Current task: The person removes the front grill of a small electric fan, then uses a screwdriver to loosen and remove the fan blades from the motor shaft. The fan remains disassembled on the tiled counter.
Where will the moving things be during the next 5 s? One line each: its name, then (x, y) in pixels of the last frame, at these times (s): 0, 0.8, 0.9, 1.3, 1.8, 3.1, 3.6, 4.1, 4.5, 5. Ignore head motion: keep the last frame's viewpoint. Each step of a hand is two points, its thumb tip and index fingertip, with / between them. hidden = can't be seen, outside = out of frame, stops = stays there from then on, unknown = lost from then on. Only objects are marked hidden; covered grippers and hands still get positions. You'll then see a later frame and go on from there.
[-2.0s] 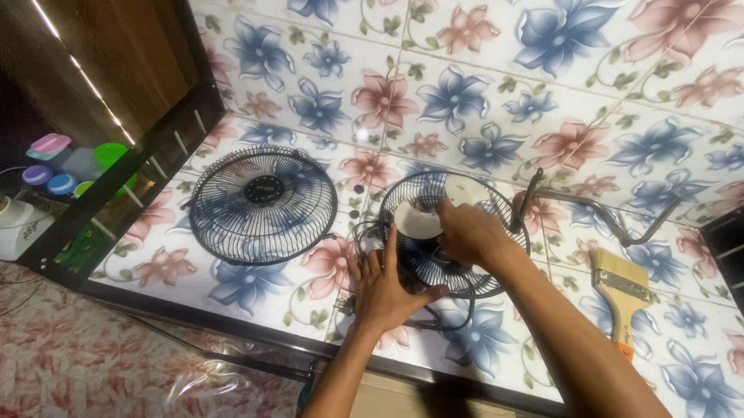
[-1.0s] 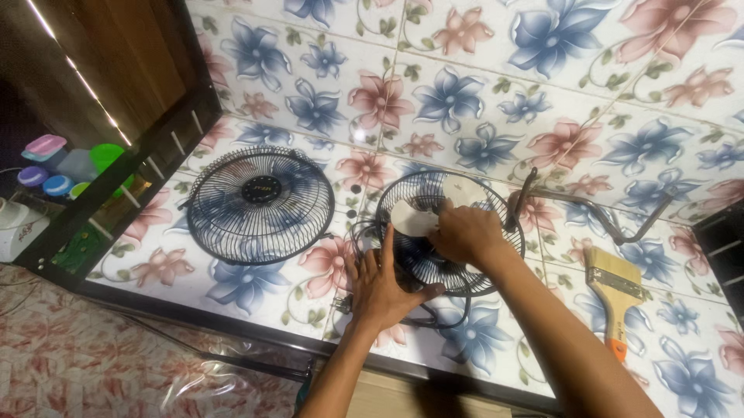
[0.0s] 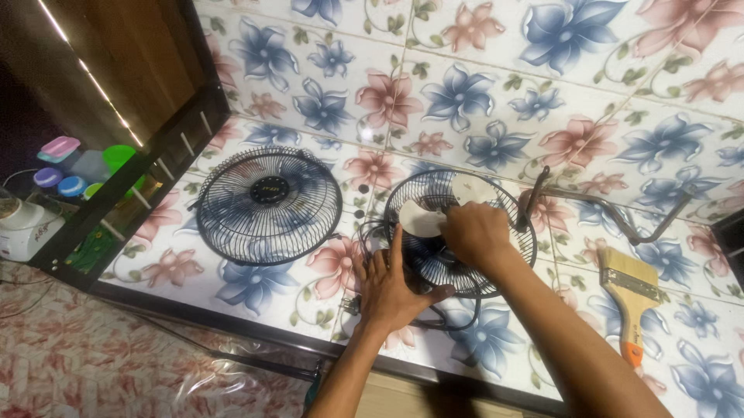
right hand: (444, 224)/(460, 232) (437, 225)/(454, 227) (437, 228)/(455, 230) (450, 232)/(457, 227) (449, 240)/(459, 218) (462, 237)/(453, 234) (446, 231)/(450, 221) (451, 236)/(457, 219) (443, 228)/(457, 233) (452, 231)/(454, 227)

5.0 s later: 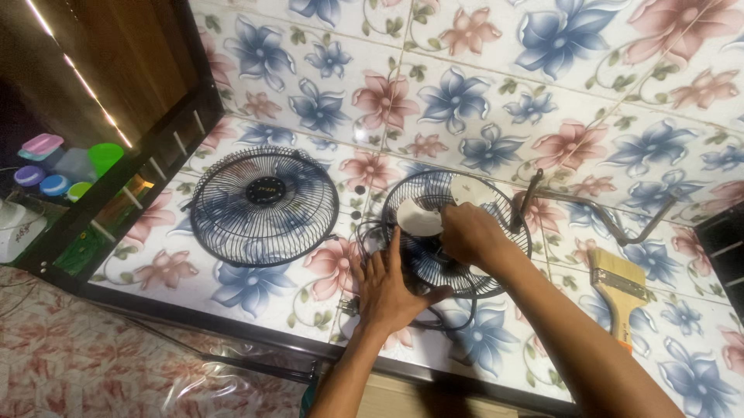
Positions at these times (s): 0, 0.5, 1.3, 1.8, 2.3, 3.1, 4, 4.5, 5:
left hand: (453, 294)/(391, 226) (452, 294)/(392, 226) (454, 296)/(393, 228) (452, 294)/(392, 226) (454, 294)/(393, 227) (454, 293)/(395, 226) (453, 291)/(392, 226) (434, 269)/(391, 237) (427, 263)/(391, 240)
right hand: (450, 232)/(452, 228) (439, 224)/(452, 230) (451, 232)/(458, 229) (448, 228)/(451, 227) (452, 241)/(457, 227) (447, 235)/(456, 232) (502, 237)/(512, 236) (506, 236)/(513, 232) (498, 238)/(502, 233)

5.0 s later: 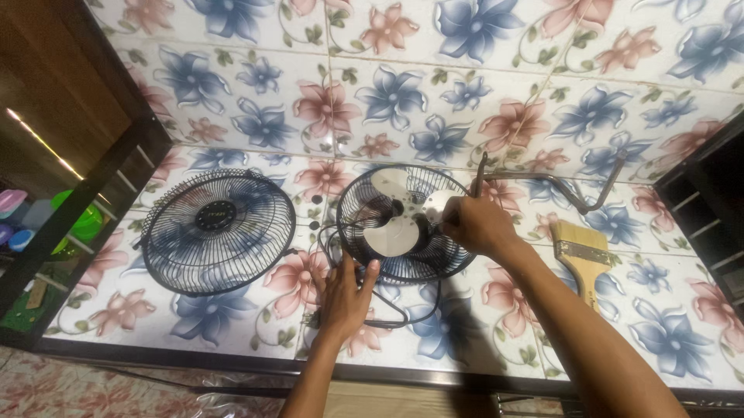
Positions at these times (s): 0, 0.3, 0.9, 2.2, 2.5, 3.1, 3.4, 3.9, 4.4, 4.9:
black-handled screwdriver: (446, 221) (444, 219) (443, 219) (440, 216) (436, 218) (435, 216) (436, 215) (446, 223) (438, 220) (426, 220)
right hand: (445, 228)/(449, 222) (444, 226)/(449, 224) (442, 224)/(449, 219) (442, 220)/(450, 223) (437, 221)/(449, 218) (433, 217)/(451, 208) (434, 208)/(454, 209) (447, 231)/(455, 225) (434, 218)/(453, 225) (426, 227)/(435, 229)

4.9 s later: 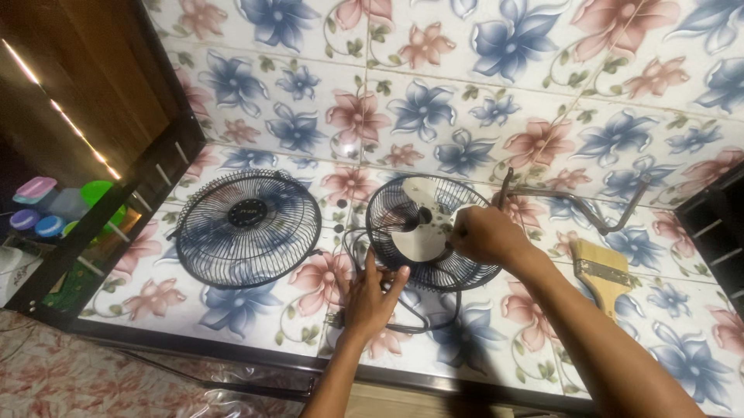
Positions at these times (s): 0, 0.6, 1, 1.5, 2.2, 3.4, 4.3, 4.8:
black-handled screwdriver: (453, 231) (425, 222) (424, 221) (424, 219) (426, 221) hidden hidden hidden
right hand: (453, 239)/(462, 241) (424, 232)/(433, 230) (422, 229)/(431, 228) (423, 227)/(429, 227) (424, 225)/(435, 207) (423, 233)/(428, 212) (423, 227)/(432, 221) (422, 237)/(433, 224)

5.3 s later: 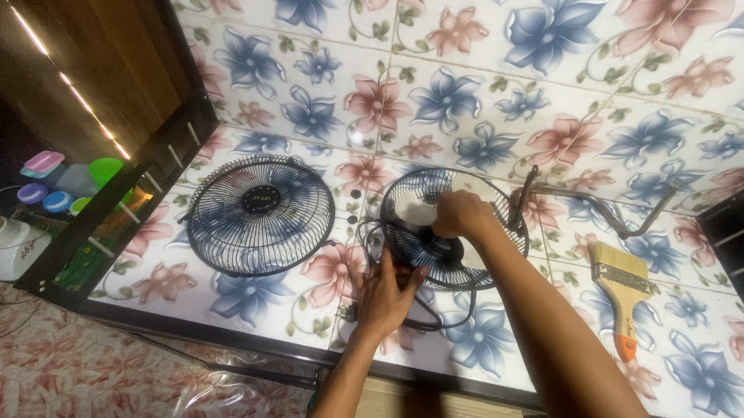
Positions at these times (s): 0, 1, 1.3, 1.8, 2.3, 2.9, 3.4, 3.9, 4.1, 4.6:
black-handled screwdriver: hidden hidden (493, 218) (607, 324) (633, 336) (643, 339) (611, 332) (611, 332) (578, 315) (587, 314)
left hand: (427, 271)/(384, 237) (427, 271)/(381, 238) (429, 266)/(386, 234) (427, 269)/(390, 242) (429, 267)/(395, 243) (422, 264)/(392, 239) (389, 229)/(377, 214) (428, 282)/(401, 254) stops
right hand: (445, 226)/(447, 215) (438, 227)/(446, 227) (472, 218)/(488, 229) (587, 325)/(597, 327) (587, 331)/(609, 325) (603, 335)/(616, 327) (543, 322)/(542, 310) (517, 320)/(519, 312) (546, 316)/(577, 311) (561, 322)/(573, 325)

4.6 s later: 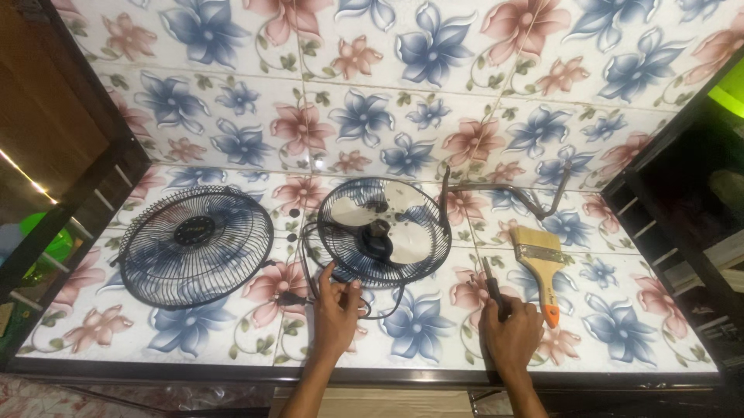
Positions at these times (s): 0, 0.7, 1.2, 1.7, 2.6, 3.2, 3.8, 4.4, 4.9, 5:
small fan with black rear grill and white blades: (384, 231) (384, 232) (384, 233) (383, 228) (379, 233) (375, 232) (374, 230) (372, 223) (363, 214) (354, 218)
left hand: (357, 286)/(335, 266) (357, 286)/(336, 263) (356, 285)/(336, 263) (352, 281)/(338, 265) (337, 262)/(323, 254) (334, 259)/(315, 252) (341, 262)/(310, 241) (331, 249)/(318, 238) (319, 225)/(300, 221) (317, 224)/(297, 220)
right hand: (489, 301)/(501, 303) (484, 300)/(497, 299) (512, 297)/(509, 301) (485, 300)/(482, 295) (427, 280)/(428, 274) (425, 274)/(434, 265) (424, 272)/(425, 274) (457, 187)/(457, 195) (446, 213)/(441, 210) (435, 220)/(431, 213)

